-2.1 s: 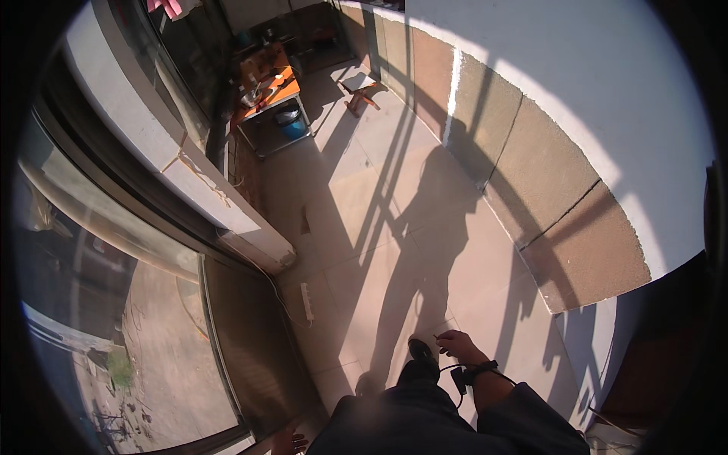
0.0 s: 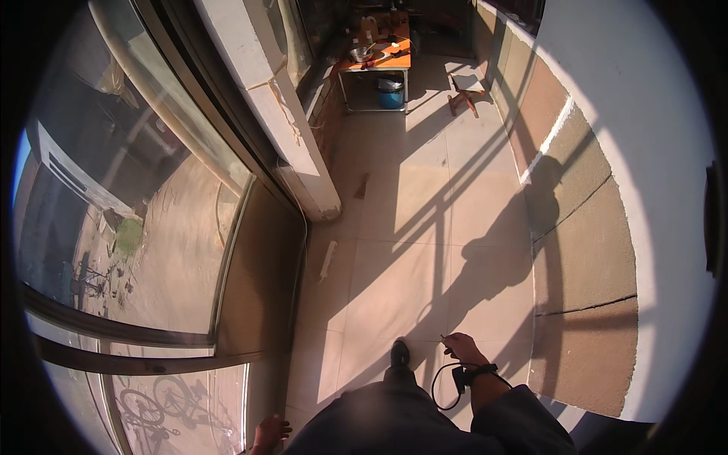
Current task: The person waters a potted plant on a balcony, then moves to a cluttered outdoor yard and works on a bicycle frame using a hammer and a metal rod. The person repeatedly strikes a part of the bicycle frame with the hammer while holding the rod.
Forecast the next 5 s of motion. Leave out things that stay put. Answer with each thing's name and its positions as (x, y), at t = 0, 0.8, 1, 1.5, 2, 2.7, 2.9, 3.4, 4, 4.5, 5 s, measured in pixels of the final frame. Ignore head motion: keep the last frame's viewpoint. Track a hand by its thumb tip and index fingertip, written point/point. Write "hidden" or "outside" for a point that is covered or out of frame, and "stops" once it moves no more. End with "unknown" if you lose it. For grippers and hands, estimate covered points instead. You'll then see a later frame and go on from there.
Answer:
long rusty metal nail: (442, 338) (314, 359) (274, 368) (195, 397) (154, 385) (158, 364) (165, 360) (168, 341) (140, 328) (119, 309) (114, 298)
metal-framed screen door: (159, 404) (110, 393) (119, 394) (124, 358) (121, 315) (147, 317) (147, 317) hidden hidden hidden hidden
left hand: (277, 415)/(283, 418) (134, 450)/(120, 447) (133, 446)/(119, 443) (116, 404)/(103, 396) (142, 409)/(136, 405) (188, 440)/(193, 442) (173, 431)/(177, 433) (162, 413)/(166, 414) (135, 380)/(138, 382) (125, 364)/(129, 366) (105, 339)/(107, 341)
right hand: (443, 340)/(443, 342) (315, 364)/(320, 363) (275, 369)/(280, 368) (195, 400)/(199, 398) (153, 385)/(155, 384) (157, 363)/(159, 364) (163, 358)/(164, 359) (168, 342)/(168, 342) (139, 328)/(140, 329) (119, 309)/(120, 309) (114, 299)/(115, 298)

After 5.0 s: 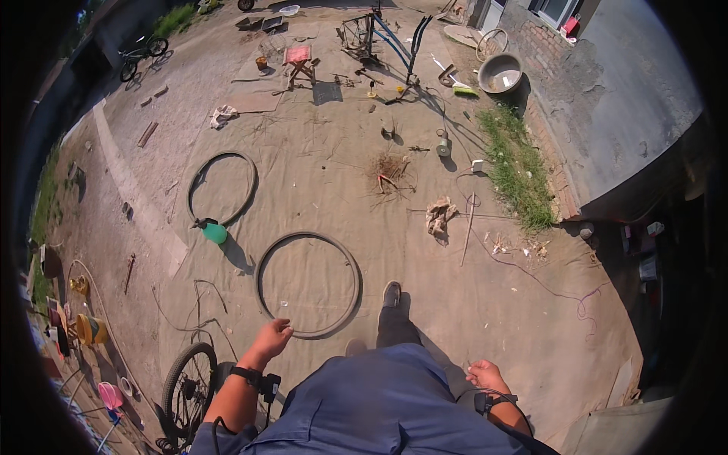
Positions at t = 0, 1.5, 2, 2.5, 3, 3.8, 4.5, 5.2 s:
long rusty metal nail: (470, 365) (348, 61) (313, 70) (310, 69) (312, 69) (332, 39) (360, 30) (358, 47)
hammer with looped metal handle: hidden (283, 86) (283, 86) (283, 91) (284, 98) (325, 38) (357, 30) (356, 48)
left hand: (291, 328)/(286, 320) (270, 81)/(266, 84) (273, 88)/(274, 86) (274, 103)/(275, 102) (281, 102)/(280, 103) (307, 38)/(308, 40) (343, 28)/(344, 31) (344, 45)/(342, 47)
right hand: (469, 367)/(471, 366) (347, 60)/(346, 64) (313, 68)/(312, 71) (311, 68)/(310, 70) (312, 67)/(311, 70) (330, 38)/(328, 39) (360, 29)/(358, 31) (359, 46)/(358, 47)

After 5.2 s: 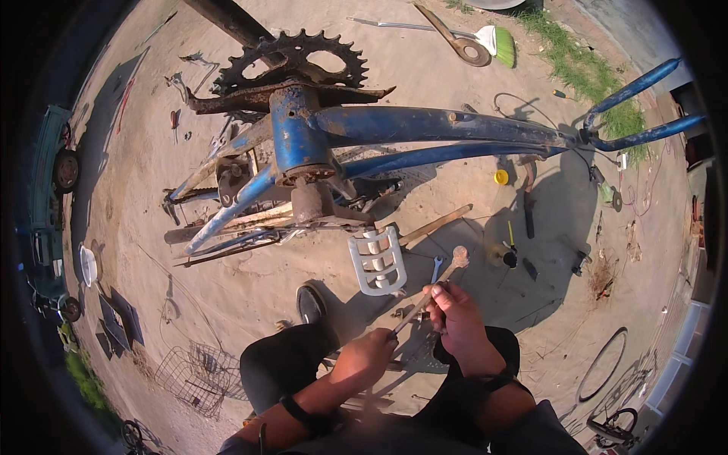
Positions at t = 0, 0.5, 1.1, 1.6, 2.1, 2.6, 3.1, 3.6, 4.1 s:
long rusty metal nail: (429, 290) (435, 317) (446, 349) (409, 319) (420, 371) (337, 220) (311, 221) (340, 197) (358, 181)
hammer with looped metal handle: (427, 298) (410, 317) (240, 267) (215, 218) (202, 241) (188, 240) (178, 246) stops
left hand: (394, 344)/(387, 344) (390, 365)/(388, 368) (280, 369)/(294, 369) (246, 310)/(262, 315) (229, 326)/(250, 332) (220, 325)/(241, 332) (217, 329)/(236, 335) stops
right hand: (436, 288)/(426, 291) (448, 320)/(429, 317) (449, 328)/(436, 326) (426, 301)/(415, 309) (420, 371)/(413, 358) (339, 239)/(339, 206) (316, 232)/(310, 212) (343, 206)/(342, 186) (357, 189)/(361, 165)

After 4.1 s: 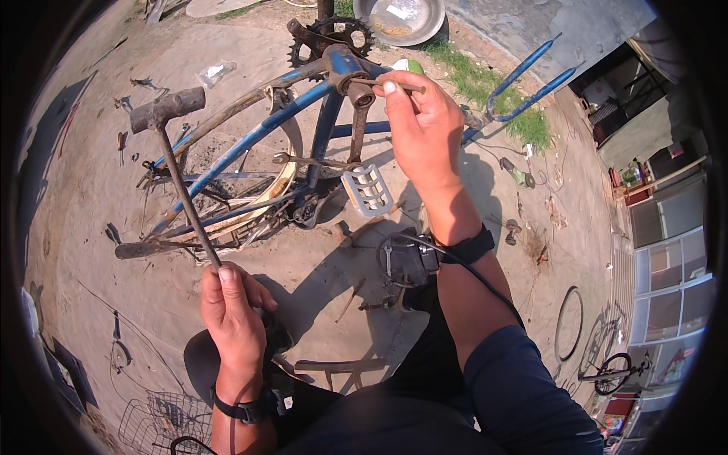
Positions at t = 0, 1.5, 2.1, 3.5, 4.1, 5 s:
long rusty metal nail: (389, 84) (370, 74) (377, 78) (351, 116) (338, 108) (362, 94)
hammer with looped metal handle: (180, 188) (374, 52) (409, 74) (207, 188) (241, 209) (245, 211)
left hand: (223, 266)/(244, 281) (213, 145)/(244, 79) (245, 140)/(302, 69) (223, 285)/(219, 259) (252, 289)/(250, 269) (251, 286)/(249, 267)
right hand: (392, 85)/(389, 79) (379, 78)/(370, 76) (379, 80)/(373, 75) (356, 150)/(350, 127) (346, 142)/(338, 115) (373, 114)/(366, 102)

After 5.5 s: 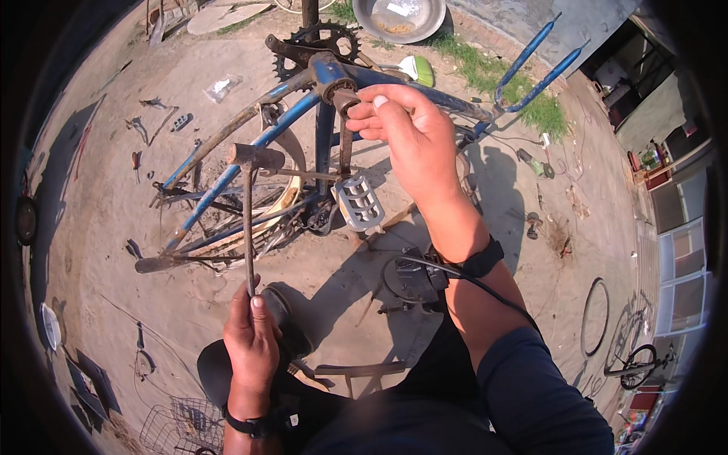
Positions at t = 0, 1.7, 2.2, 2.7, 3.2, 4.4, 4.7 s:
long rusty metal nail: (362, 105) (330, 127) (323, 126) (323, 128) (386, 93) (394, 102) (390, 115)
hammer with looped metal handle: (249, 225) (264, 237) (283, 271) (281, 266) (277, 264) (173, 175) (176, 166)
left hand: (257, 298)/(257, 279) (274, 314)/(287, 317) (301, 327)/(326, 343) (302, 319)/(322, 335) (301, 317)/(317, 335) (216, 235)/(232, 248) (218, 223)/(232, 235)
right hand: (383, 100)/(363, 98) (331, 127)/(329, 125) (320, 122)/(316, 126) (321, 125)/(318, 129) (397, 112)/(394, 94) (398, 113)/(399, 101) (390, 121)/(390, 105)

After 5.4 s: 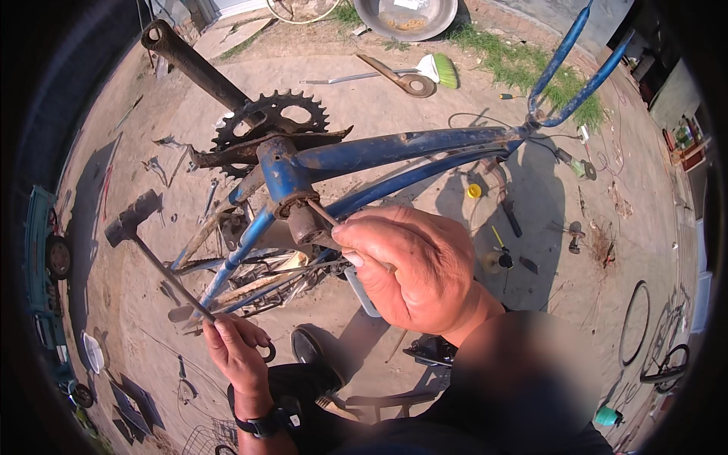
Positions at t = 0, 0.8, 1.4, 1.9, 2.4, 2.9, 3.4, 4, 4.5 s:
long rusty metal nail: (329, 217) (332, 221) (330, 220) (331, 223) (329, 222) (328, 220) (326, 218) (330, 202) (355, 181)
hammer with looped metal handle: (163, 270) (162, 264) (159, 266) (157, 267) (157, 266) (160, 266) (163, 268) (169, 310) (160, 314)
left hand: (216, 319)/(236, 322) (215, 313)/(233, 320) (213, 315)/(231, 320) (212, 316)/(230, 320) (211, 315)/(230, 321) (214, 316)/(232, 322) (216, 318)/(235, 322) (232, 379)/(240, 380) (228, 383)/(239, 384)
right hand: (358, 244)/(349, 229) (359, 249)/(344, 231) (359, 251)/(348, 233) (358, 264)/(345, 245) (356, 267)/(342, 246) (357, 265)/(337, 243) (339, 267)/(338, 232) (322, 212)/(327, 195) (347, 182)/(349, 174)

